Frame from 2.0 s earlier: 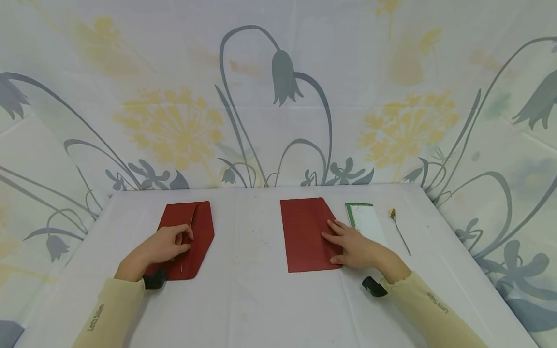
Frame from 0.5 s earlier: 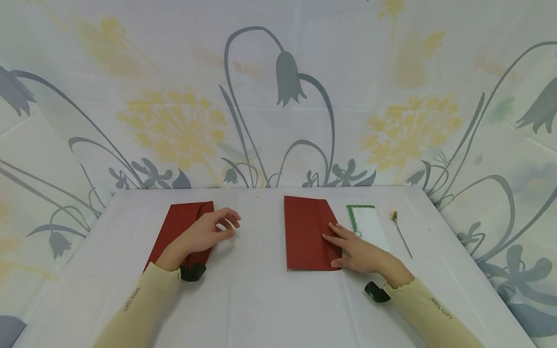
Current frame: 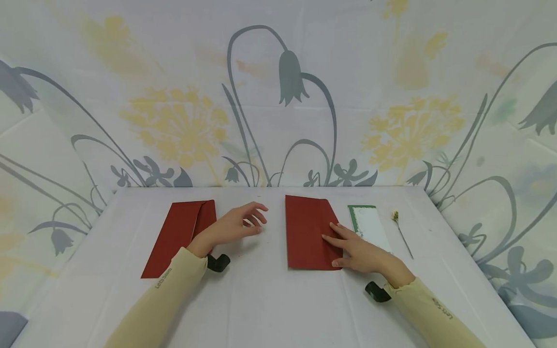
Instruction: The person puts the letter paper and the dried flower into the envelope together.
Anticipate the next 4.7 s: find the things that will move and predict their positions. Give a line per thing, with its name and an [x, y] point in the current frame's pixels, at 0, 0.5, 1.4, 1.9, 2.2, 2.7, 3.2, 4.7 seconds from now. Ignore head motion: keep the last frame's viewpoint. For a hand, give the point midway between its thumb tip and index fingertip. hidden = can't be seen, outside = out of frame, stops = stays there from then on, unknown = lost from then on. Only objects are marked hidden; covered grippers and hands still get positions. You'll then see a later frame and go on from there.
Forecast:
left hand: [267, 221] [300, 224] [321, 228] [322, 228] [323, 228] [325, 224] [324, 223] [321, 226]
right hand: [330, 249] [330, 249] [330, 248] [329, 248] [330, 249] [331, 249] [330, 249] [352, 232]

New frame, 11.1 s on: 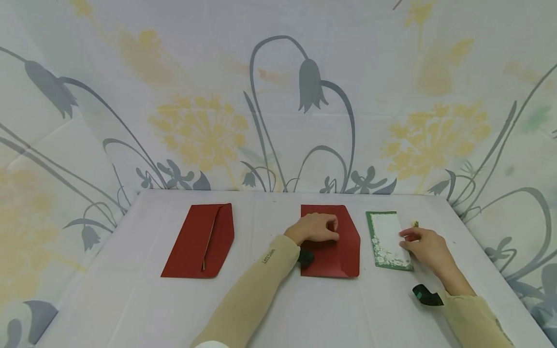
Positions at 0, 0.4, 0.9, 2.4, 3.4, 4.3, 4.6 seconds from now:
white letter paper with green border: [388, 240] [389, 239] [388, 235] [368, 229] [352, 240] stops
right hand: [402, 239] [402, 236] [401, 231] [381, 230] [364, 239] [359, 240] [356, 239]

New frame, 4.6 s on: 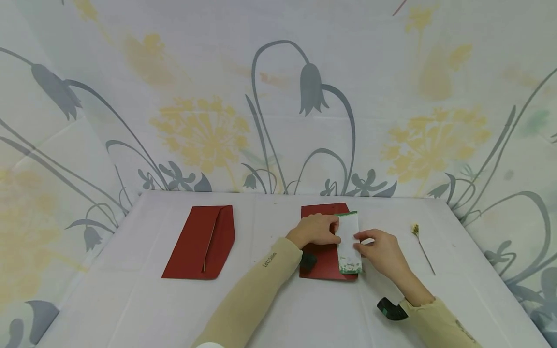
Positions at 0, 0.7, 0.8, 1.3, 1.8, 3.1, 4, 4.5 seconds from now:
right hand: [356, 241] [357, 241] [356, 240] [352, 240] [347, 239] [347, 238] [355, 238] [380, 235]

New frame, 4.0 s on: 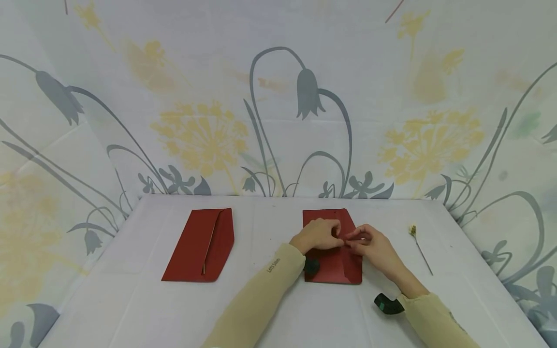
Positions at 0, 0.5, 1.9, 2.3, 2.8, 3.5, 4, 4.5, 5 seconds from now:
dried flower with thin stem: [420, 249] [420, 249] [422, 250] [416, 251] [417, 249] [414, 248] [414, 246] [413, 241] [405, 236]
right hand: [353, 239] [378, 235] [418, 244] [418, 243] [416, 244] [415, 245] [415, 246] [413, 239] [403, 235]

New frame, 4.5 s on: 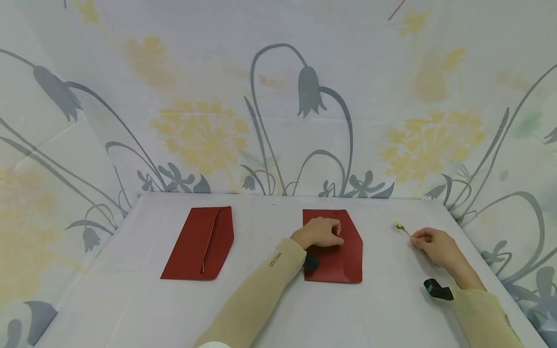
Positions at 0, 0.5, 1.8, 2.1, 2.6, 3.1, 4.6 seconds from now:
dried flower with thin stem: [414, 241] [406, 236] [361, 232] [354, 235] [351, 238] [344, 242] hidden
right hand: [413, 238] [403, 234] [361, 231] [355, 231] [352, 235] [346, 238] [343, 227]

